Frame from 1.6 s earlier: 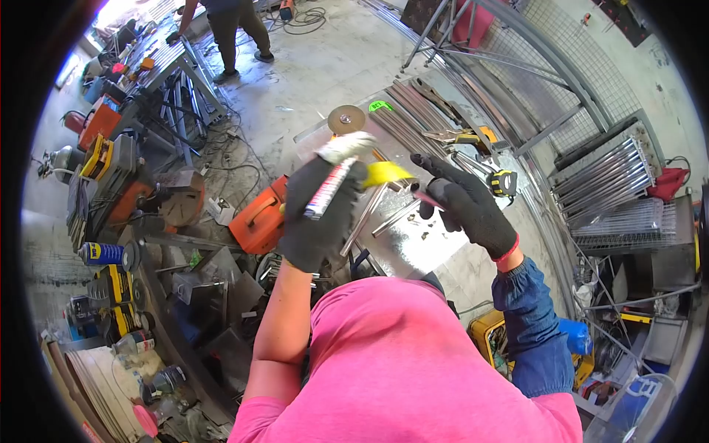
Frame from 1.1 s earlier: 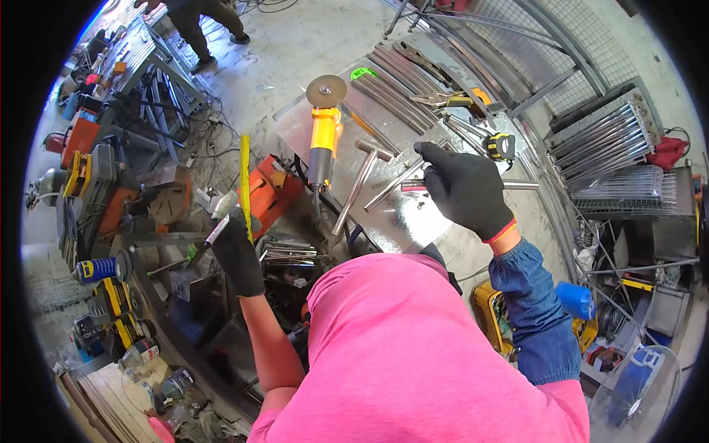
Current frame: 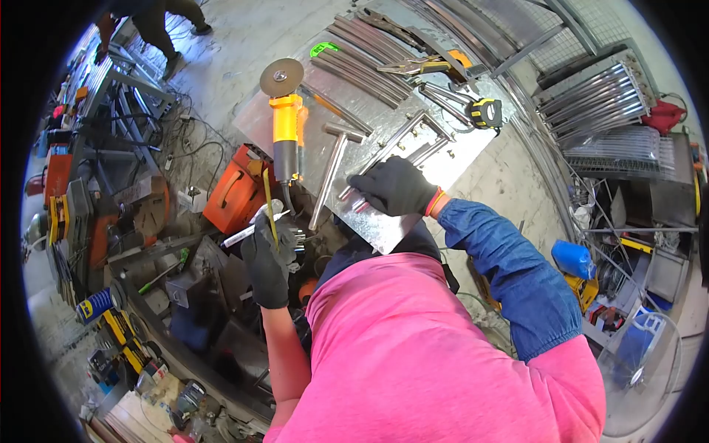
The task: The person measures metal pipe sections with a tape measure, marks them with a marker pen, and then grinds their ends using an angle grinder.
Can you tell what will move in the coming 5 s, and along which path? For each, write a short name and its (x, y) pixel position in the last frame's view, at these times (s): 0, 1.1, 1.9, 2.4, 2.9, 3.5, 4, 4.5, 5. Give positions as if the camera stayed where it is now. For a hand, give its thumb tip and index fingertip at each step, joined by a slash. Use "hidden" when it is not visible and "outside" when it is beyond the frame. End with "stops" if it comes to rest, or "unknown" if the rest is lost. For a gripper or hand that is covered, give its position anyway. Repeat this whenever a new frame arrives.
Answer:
white marker pen: (249, 231) (272, 253) (269, 245) (271, 249) (264, 257) (282, 263) (302, 243) (300, 238) (294, 245)
yellow measuring tape strip: (270, 210) (301, 219) (300, 210) (306, 213) (297, 218) (309, 224) (325, 215) (327, 210) (319, 215)
straight shiny metal pipe: (401, 174) (393, 178) (393, 178) (393, 178) (393, 178) (393, 178) (396, 177) (397, 176) (374, 197)
left hand: (259, 222)/(274, 213) (282, 232)/(295, 220) (281, 224)/(296, 211) (289, 228)/(299, 218) (277, 235)/(288, 223) (295, 247)/(308, 233) (313, 234)/(324, 231) (317, 229)/(329, 231) (308, 232)/(321, 236)
right hand: (367, 194)/(359, 184) (382, 172)/(378, 146) (402, 162)/(392, 142) (389, 162)/(377, 151) (388, 170)/(388, 168) (400, 167)/(393, 165) (399, 186)/(393, 170) (405, 177)/(395, 170) (385, 207)/(370, 198)

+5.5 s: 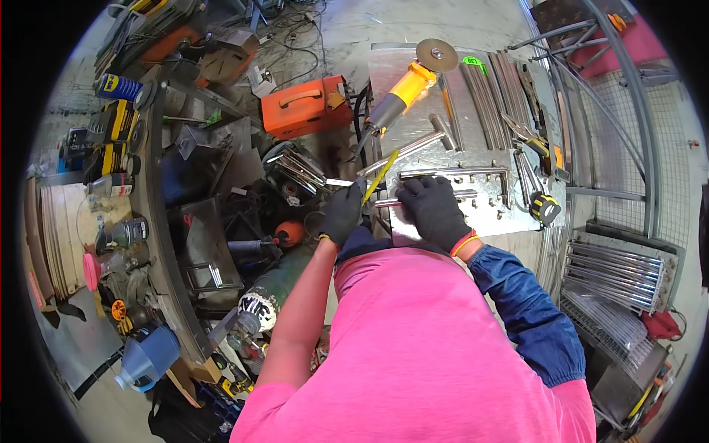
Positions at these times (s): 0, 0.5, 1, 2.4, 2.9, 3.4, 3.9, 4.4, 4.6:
white marker pen: (340, 183) (350, 179) (381, 181) (435, 121) (497, 145) (519, 170) hidden hidden hidden
yellow measuring tape strip: (379, 178) (387, 180) (394, 203) (435, 128) (485, 162) (473, 183) (462, 152) (515, 147) (498, 140)
straight shiny metal pipe: (423, 199) (424, 199) (436, 195) (436, 188) stops
left hand: (358, 182)/(361, 195) (367, 181)/(369, 193) (401, 192)/(384, 197) (453, 153)/(460, 131) (500, 175)/(522, 161) (491, 189)/(482, 185) (483, 152)/(484, 147) (539, 153)/(546, 142) (483, 158)/(488, 147)
right hand: (410, 210)/(403, 194) (404, 210)/(397, 197) (407, 213)/(401, 198) (515, 188)/(517, 162) (534, 194)/(541, 171) (525, 201)/(520, 192) (528, 222)/(529, 211) (522, 241)/(526, 230) (521, 228)/(529, 216)

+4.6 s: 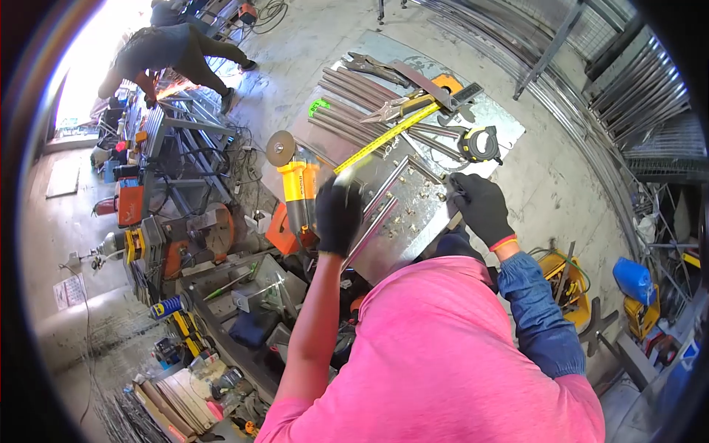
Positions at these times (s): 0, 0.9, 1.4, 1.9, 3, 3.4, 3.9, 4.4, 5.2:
straight shiny metal pipe: (370, 233) (370, 233) (370, 233) (370, 233) (370, 233) (370, 233) (370, 233) (350, 253) hidden
yellow angle grinder: (296, 186) (296, 186) (296, 186) (296, 186) (296, 186) (296, 186) (296, 186) (296, 185) (320, 235)
left hand: (356, 189)/(352, 177) (393, 180)/(388, 176) (393, 178)/(395, 173) (394, 178)/(392, 171) (391, 179)/(392, 175) (374, 182)/(366, 180) (323, 289)/(322, 283) (307, 221)/(279, 212) (320, 298)/(308, 271)
right hand: (457, 195)/(456, 177) (442, 187)/(434, 172) (443, 185)/(433, 171) (444, 182)/(431, 169) (438, 185)/(432, 170) (440, 187)/(430, 164) (374, 233)/(356, 223) (343, 262)/(330, 251) (293, 274)/(287, 258)

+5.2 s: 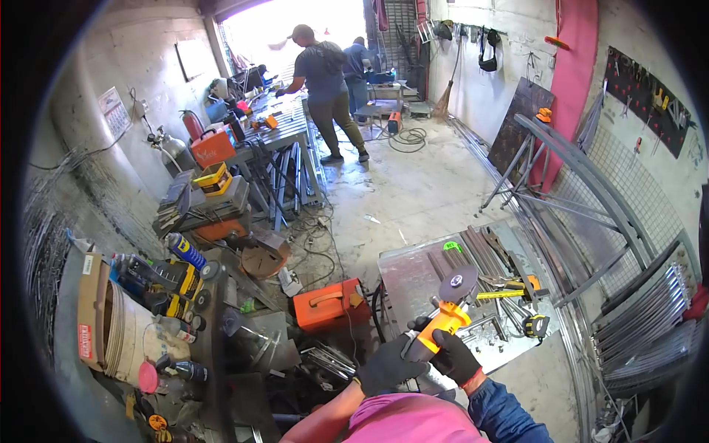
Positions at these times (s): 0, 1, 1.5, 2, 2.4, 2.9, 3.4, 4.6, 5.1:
straight shiny metal pipe: hidden (443, 348) (443, 348) (429, 357) (426, 351) (447, 371) (443, 389) (435, 386) (435, 385)
yellow angle grinder: (440, 326) (406, 357) (365, 361) (332, 366) (338, 370) (345, 370) (357, 373) (357, 390) (369, 395)
left hand: (421, 367)/(415, 345) (410, 390)/(388, 364) (374, 386)/(361, 367) (335, 390)/(335, 379) (346, 394)/(340, 384) (350, 392)/(346, 384) (360, 394)/(358, 384) (357, 408)/(354, 390) (368, 412)/(366, 390)
right hand: (438, 334)/(421, 324) (397, 372)/(394, 371) (400, 383)/(400, 364) (436, 363)/(431, 355) (430, 356)/(427, 352) (455, 385)/(450, 383) (449, 405)/(445, 402) (444, 397)/(450, 394) (445, 396)/(444, 398)

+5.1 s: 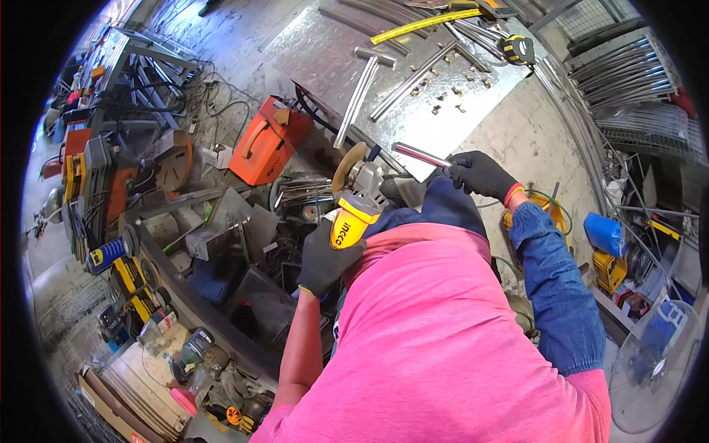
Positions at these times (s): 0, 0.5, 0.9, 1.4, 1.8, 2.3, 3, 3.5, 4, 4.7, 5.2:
yellow angle grinder: (353, 216) (355, 219) (357, 218) (359, 214) (361, 211) stops
left hand: (364, 244)/(344, 214) (364, 246)/(342, 217) (366, 246)/(344, 215) (366, 239)/(346, 209) (366, 236)/(348, 206) stops
right hand: (447, 169)/(446, 172) (454, 171)/(447, 161) (460, 166)/(455, 153) (458, 163)/(455, 154) (453, 162)/(449, 162) (453, 160)/(450, 165) stops

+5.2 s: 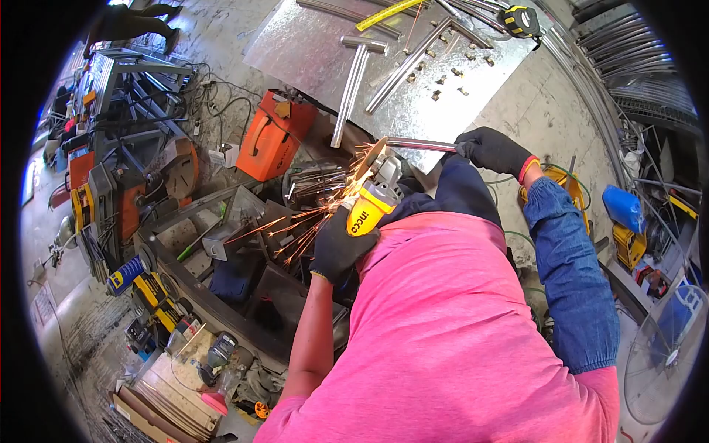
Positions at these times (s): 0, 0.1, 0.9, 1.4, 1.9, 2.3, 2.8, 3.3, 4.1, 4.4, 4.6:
left hand: (377, 232)/(355, 201) (378, 234)/(356, 202) (379, 233)/(356, 203) (380, 233)/(356, 200) (379, 232)/(357, 204) (380, 232)/(357, 204) (381, 233)/(357, 214) stops

